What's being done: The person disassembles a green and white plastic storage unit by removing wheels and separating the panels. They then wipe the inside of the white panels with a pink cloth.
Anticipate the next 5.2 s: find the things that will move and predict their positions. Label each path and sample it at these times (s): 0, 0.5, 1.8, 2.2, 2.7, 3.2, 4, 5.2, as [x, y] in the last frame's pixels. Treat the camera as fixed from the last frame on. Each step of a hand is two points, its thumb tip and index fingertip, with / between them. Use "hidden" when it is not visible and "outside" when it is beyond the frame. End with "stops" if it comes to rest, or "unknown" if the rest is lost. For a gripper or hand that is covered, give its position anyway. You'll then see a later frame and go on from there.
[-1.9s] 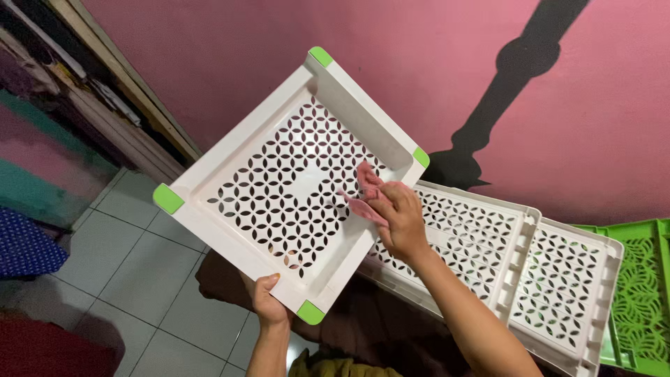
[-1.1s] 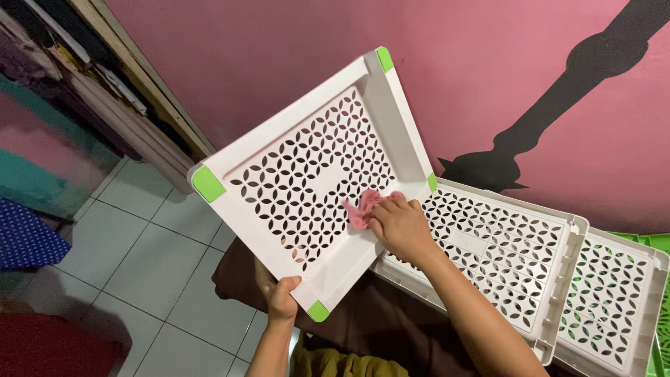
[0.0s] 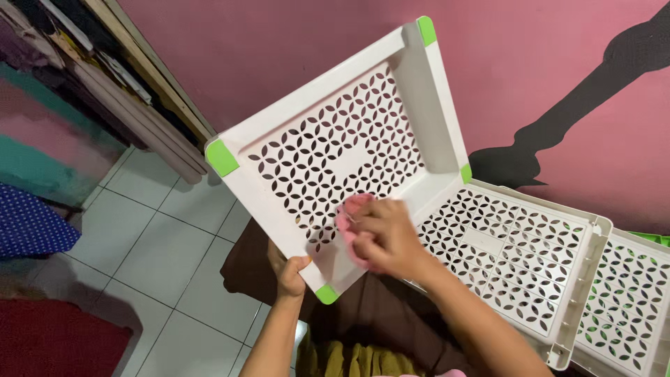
white perforated tray with green corners: [345, 162] [317, 165] [347, 162] [358, 170] [367, 170] [371, 170] [315, 156] [308, 163]
pink cloth: [354, 221] [349, 254] [339, 233] [350, 236] [341, 226] [365, 241] [339, 263] [370, 221]
left hand: [301, 261]/[296, 228] [293, 255]/[279, 225] [313, 273]/[309, 241] [311, 278]/[305, 239] [304, 270]/[307, 230] [305, 269]/[312, 233] [288, 247]/[283, 219] [288, 263]/[286, 234]
right hand: [355, 245]/[350, 237] [348, 262]/[349, 260] [332, 257]/[328, 250] [341, 269]/[330, 256] [328, 266]/[310, 240] [335, 271]/[324, 250] [355, 282]/[349, 268] [351, 241]/[365, 212]

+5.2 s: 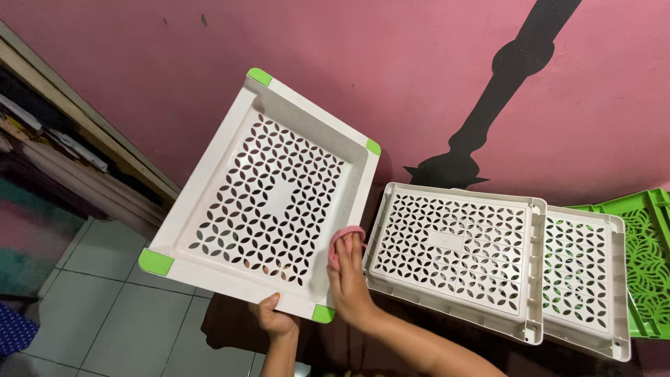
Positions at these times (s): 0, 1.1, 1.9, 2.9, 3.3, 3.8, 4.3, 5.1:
white perforated tray with green corners: [276, 198] [273, 182] [345, 204] [413, 203] [472, 254] [536, 270] [562, 261] [530, 235]
pink cloth: [345, 241] [379, 243] [311, 241] [400, 223] [531, 217] [520, 276] [590, 243] [554, 229]
left hand: [274, 300]/[267, 271] [290, 268]/[284, 253] [314, 279]/[309, 266] [352, 285]/[361, 277] [398, 300]/[407, 270] [463, 297]/[464, 262] [492, 293]/[492, 260] [475, 284]/[473, 255]
right hand: [331, 264]/[339, 233] [365, 243]/[370, 231] [325, 279]/[308, 261] [398, 251]/[390, 238] [468, 246]/[470, 242] [535, 269]/[519, 266] [572, 258]/[571, 239] [534, 255]/[529, 237]

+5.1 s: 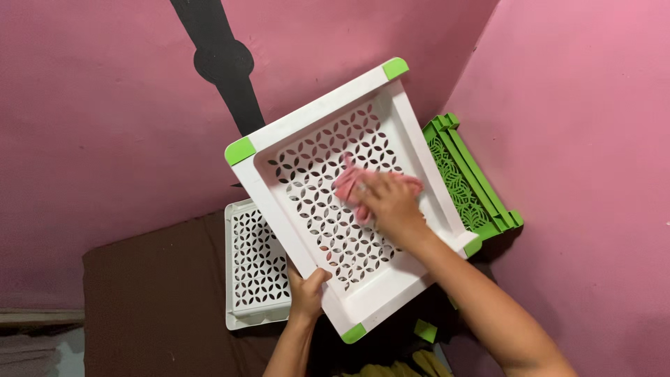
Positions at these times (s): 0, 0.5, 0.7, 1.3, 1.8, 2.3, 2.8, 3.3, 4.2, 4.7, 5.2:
white perforated tray with green corners: [351, 199] [301, 185] [296, 194] [273, 198] [243, 199] [223, 220] [265, 209] [284, 225] [291, 228] [287, 230] [296, 234]
pink cloth: [363, 186] [342, 252] [368, 232] [379, 234] [356, 239] [369, 213] [394, 246] [411, 215] [393, 229] [381, 250] [386, 258]
left hand: [323, 269]/[314, 242] [305, 283]/[302, 279] [308, 289]/[303, 282] [302, 288]/[284, 276] [293, 282]/[279, 273] [290, 281]/[286, 262] [366, 301]/[361, 294] [345, 280]/[347, 272] [351, 277]/[354, 269] [352, 278]/[355, 265] [355, 282]/[355, 268]
right hand: [359, 216]/[348, 202] [352, 282]/[334, 278] [361, 257]/[356, 253] [362, 256]/[372, 248] [353, 256]/[357, 252] [366, 235]/[362, 224] [390, 224]/[382, 216] [410, 228]/[410, 222] [390, 252]/[394, 240] [384, 266]/[374, 260] [384, 276]/[381, 271]

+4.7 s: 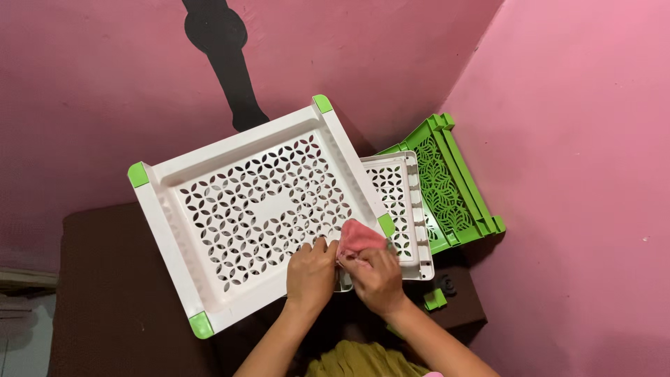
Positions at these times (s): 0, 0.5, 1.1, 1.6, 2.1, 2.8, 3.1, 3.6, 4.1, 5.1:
white perforated tray with green corners: [268, 210] [277, 215] [273, 206] [222, 197] [208, 194] [213, 179] [210, 183] [226, 188] [262, 188] [265, 188]
pink cloth: [359, 240] [363, 247] [371, 249] [330, 260] [311, 260] [307, 264] [313, 269] [297, 300] [329, 267] [291, 272]
left hand: [328, 265]/[332, 252] [330, 268]/[331, 254] [302, 280]/[312, 270] [285, 288]/[253, 269] [274, 292]/[242, 271] [271, 286]/[259, 259] [266, 298]/[261, 270] [269, 301]/[268, 278] [280, 304]/[267, 272] [262, 317]/[263, 282]
right hand: [360, 256]/[351, 249] [359, 265]/[357, 260] [357, 237]/[355, 218] [329, 242]/[328, 223] [301, 261]/[298, 249] [300, 265]/[291, 251] [310, 247]/[302, 232] [294, 301]/[284, 289] [287, 295]/[273, 280] [300, 309]/[292, 296]

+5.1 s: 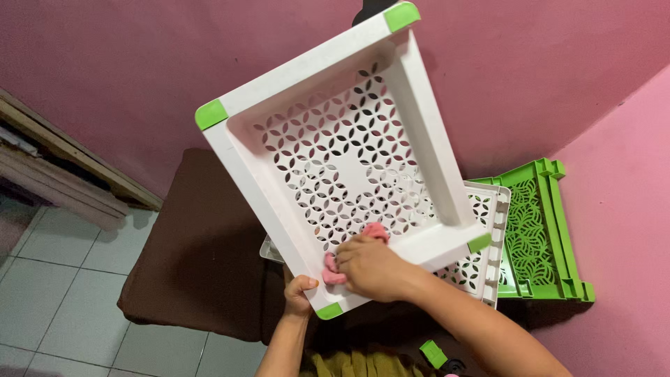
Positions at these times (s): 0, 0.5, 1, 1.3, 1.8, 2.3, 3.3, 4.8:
white perforated tray with green corners: [348, 170] [349, 168] [347, 165] [353, 170] [328, 174] [349, 169] [287, 158] [375, 187]
pink cloth: [352, 252] [372, 232] [400, 219] [399, 227] [409, 218] [392, 231] [330, 244] [352, 244]
left hand: [307, 283]/[316, 253] [312, 283]/[311, 248] [313, 279]/[314, 245] [307, 282]/[313, 244] [290, 282]/[292, 237] [312, 275]/[308, 231] [263, 301]/[270, 248] [292, 261]/[312, 242]
right hand: [350, 288]/[345, 274] [341, 264]/[335, 252] [351, 243]/[355, 243] [370, 252]/[376, 248] [378, 249]/[392, 232] [369, 244]/[369, 245] [326, 268]/[323, 254] [339, 272]/[340, 261]

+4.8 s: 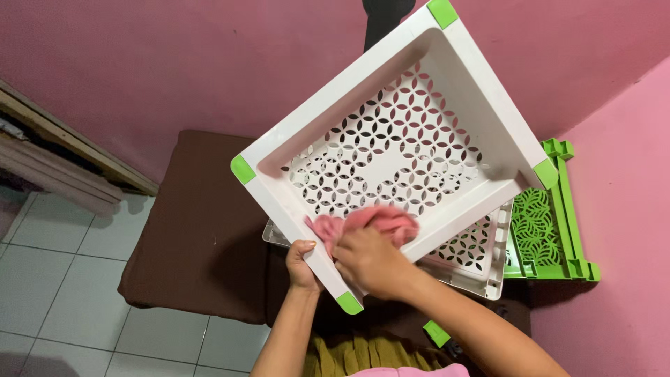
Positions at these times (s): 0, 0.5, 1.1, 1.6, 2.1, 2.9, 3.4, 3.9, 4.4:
white perforated tray with green corners: [385, 168] [393, 177] [402, 191] [385, 183] [375, 178] [311, 146] [275, 143] [274, 152] [281, 144]
pink cloth: [366, 226] [372, 209] [402, 157] [418, 188] [389, 233] [373, 234] [334, 247] [349, 275] [358, 233]
left hand: [304, 244]/[322, 225] [315, 254]/[330, 230] [328, 256]/[344, 232] [320, 246]/[332, 220] [306, 250]/[316, 222] [273, 249]/[278, 212] [264, 249]/[281, 219] [273, 250]/[280, 224] [279, 248]/[282, 218]
right hand: [354, 255]/[354, 244] [355, 237]/[354, 224] [397, 182]/[405, 153] [394, 185]/[389, 197] [380, 265]/[367, 263] [370, 271]/[359, 261] [354, 266]/[345, 244] [361, 274]/[355, 263] [363, 237]/[355, 218]

